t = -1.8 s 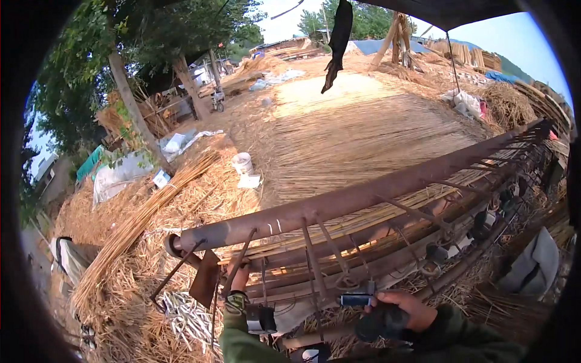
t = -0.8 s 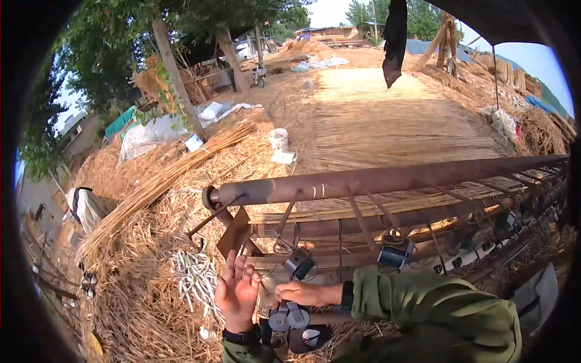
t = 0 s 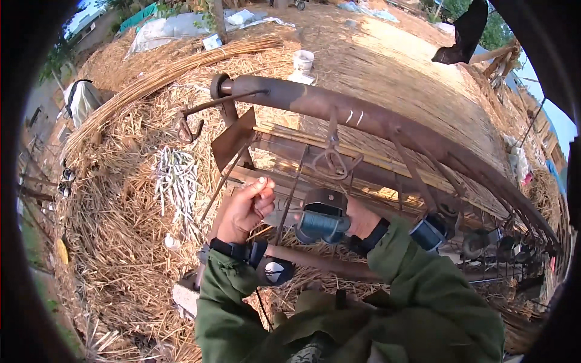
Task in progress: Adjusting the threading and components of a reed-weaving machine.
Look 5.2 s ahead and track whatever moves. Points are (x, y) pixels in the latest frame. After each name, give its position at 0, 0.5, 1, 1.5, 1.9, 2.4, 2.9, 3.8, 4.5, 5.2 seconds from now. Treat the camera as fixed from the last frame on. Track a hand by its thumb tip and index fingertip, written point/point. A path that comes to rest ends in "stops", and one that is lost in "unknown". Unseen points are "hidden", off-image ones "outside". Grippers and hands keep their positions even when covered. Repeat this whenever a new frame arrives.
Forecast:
thread spool in metal bracket: hidden hidden (230, 235) (219, 212) (254, 240) (237, 188) (212, 164) (192, 176) (192, 176) hidden
left hand: (270, 176)/(277, 183) (278, 165)/(286, 172) (256, 285)/(257, 273) (265, 270)/(265, 264) (240, 239)/(245, 221) (236, 208)/(219, 181) (205, 177)/(181, 151) (311, 289)/(312, 279) (442, 311)/(445, 301) (499, 291)/(504, 284)
right hand: (321, 196)/(313, 198) (280, 347)/(253, 336) (195, 222)/(166, 164) (173, 170)/(180, 115) (258, 238)/(248, 223) (245, 192)/(235, 174) (213, 146)/(214, 148) (336, 293)/(337, 296) (465, 304)/(469, 302) (489, 329)/(489, 329)

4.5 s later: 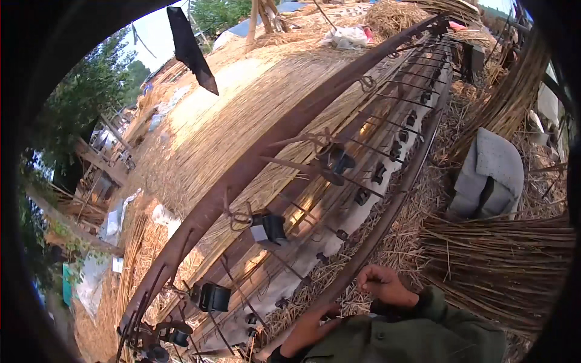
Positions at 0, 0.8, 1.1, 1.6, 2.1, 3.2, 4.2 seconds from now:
thread spool in metal bracket: hidden hidden hidden hidden hidden (425, 104) (405, 109)
left hand: (338, 322)/(337, 308) (421, 179)/(417, 164) (411, 160)/(402, 154) (421, 139)/(407, 135) (428, 145)/(416, 148) (403, 130)/(391, 120) (395, 74)/(380, 75)
right hand: (362, 287)/(361, 284) (477, 192)/(477, 193) (446, 146)/(444, 149) (378, 104)/(372, 111) (353, 130)/(353, 136) (406, 91)/(411, 94) (396, 100)/(396, 106)

